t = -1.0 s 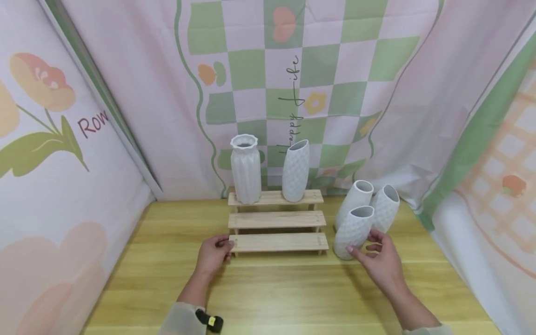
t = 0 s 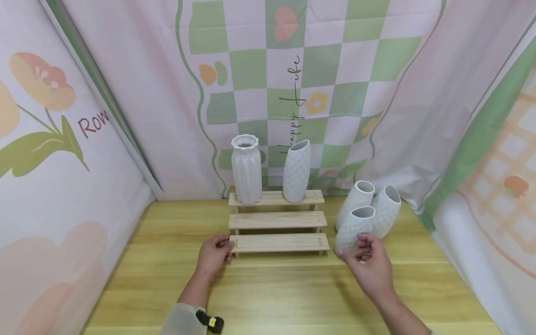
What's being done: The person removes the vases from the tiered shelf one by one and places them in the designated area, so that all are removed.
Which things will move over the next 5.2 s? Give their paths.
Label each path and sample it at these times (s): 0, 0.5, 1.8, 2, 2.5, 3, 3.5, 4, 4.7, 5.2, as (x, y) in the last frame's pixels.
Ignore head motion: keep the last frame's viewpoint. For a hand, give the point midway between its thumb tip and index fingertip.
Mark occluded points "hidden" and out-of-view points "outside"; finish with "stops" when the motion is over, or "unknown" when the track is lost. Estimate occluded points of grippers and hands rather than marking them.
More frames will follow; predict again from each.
right hand: (360, 244) (354, 245) (328, 228) (325, 224) (317, 212) (312, 197) (308, 188) (304, 178) (305, 178) (305, 186)

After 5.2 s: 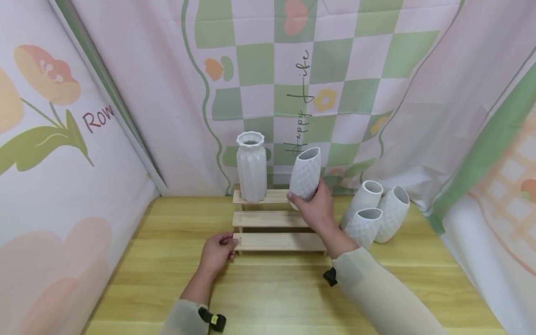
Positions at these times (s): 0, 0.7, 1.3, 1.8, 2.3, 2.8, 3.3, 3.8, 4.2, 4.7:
white diamond-textured vase with slanted mouth: (305, 178) (308, 192) (310, 200) (311, 211) (315, 222) (324, 231) (333, 239) (343, 246) (353, 251) (362, 255)
right hand: (310, 185) (313, 199) (315, 210) (317, 220) (321, 230) (328, 239) (336, 246) (345, 252) (354, 257) (363, 262)

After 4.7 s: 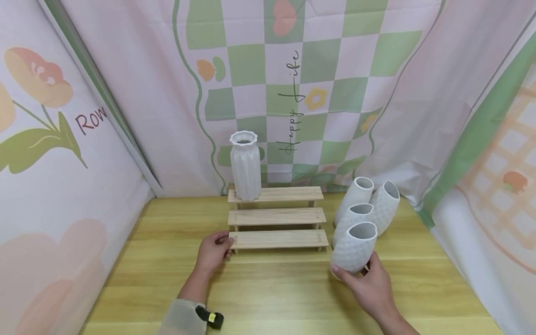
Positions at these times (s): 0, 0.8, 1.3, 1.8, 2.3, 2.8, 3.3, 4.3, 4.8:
white diamond-textured vase with slanted mouth: (354, 249) (371, 251) (382, 245) (388, 236) (387, 233) stops
right hand: (356, 257) (373, 259) (383, 252) (390, 244) (388, 241) (386, 239) (386, 239) (401, 241) (398, 247)

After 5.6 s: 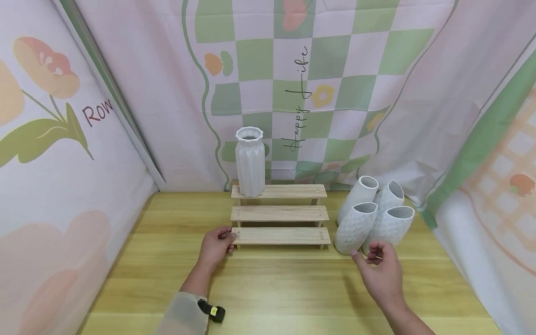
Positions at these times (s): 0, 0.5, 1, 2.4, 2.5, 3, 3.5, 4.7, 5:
right hand: (372, 250) (360, 247) (345, 243) (310, 220) (307, 218) (298, 208) (290, 199) (266, 176) (264, 174)

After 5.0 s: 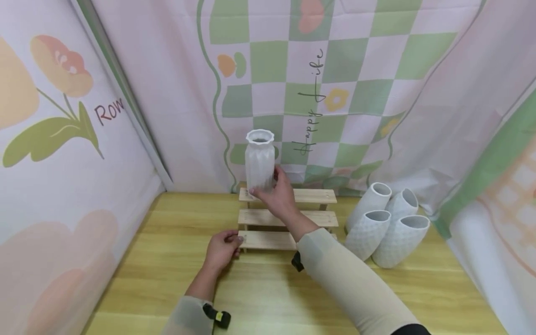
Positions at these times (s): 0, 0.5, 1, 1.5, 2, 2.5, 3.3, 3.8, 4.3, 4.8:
white ribbed vase with scalloped rim: (260, 165) (260, 165) (261, 167) (263, 172) (270, 178) (276, 187) (287, 201) (294, 209) (302, 215) (311, 224)
right hand: (274, 177) (274, 176) (275, 177) (277, 183) (284, 188) (289, 198) (299, 213) (306, 221) (315, 228) (324, 237)

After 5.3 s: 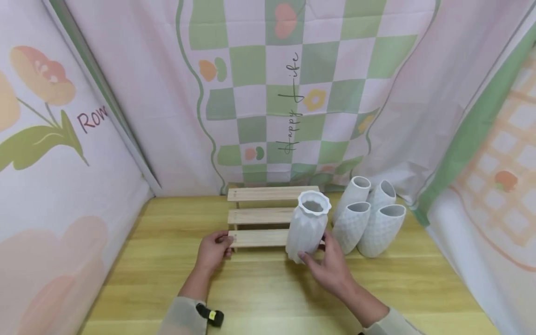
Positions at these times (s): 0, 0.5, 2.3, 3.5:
white ribbed vase with scalloped rim: (307, 228) (318, 235) (370, 247) hidden
right hand: (320, 239) (329, 248) (377, 262) unknown

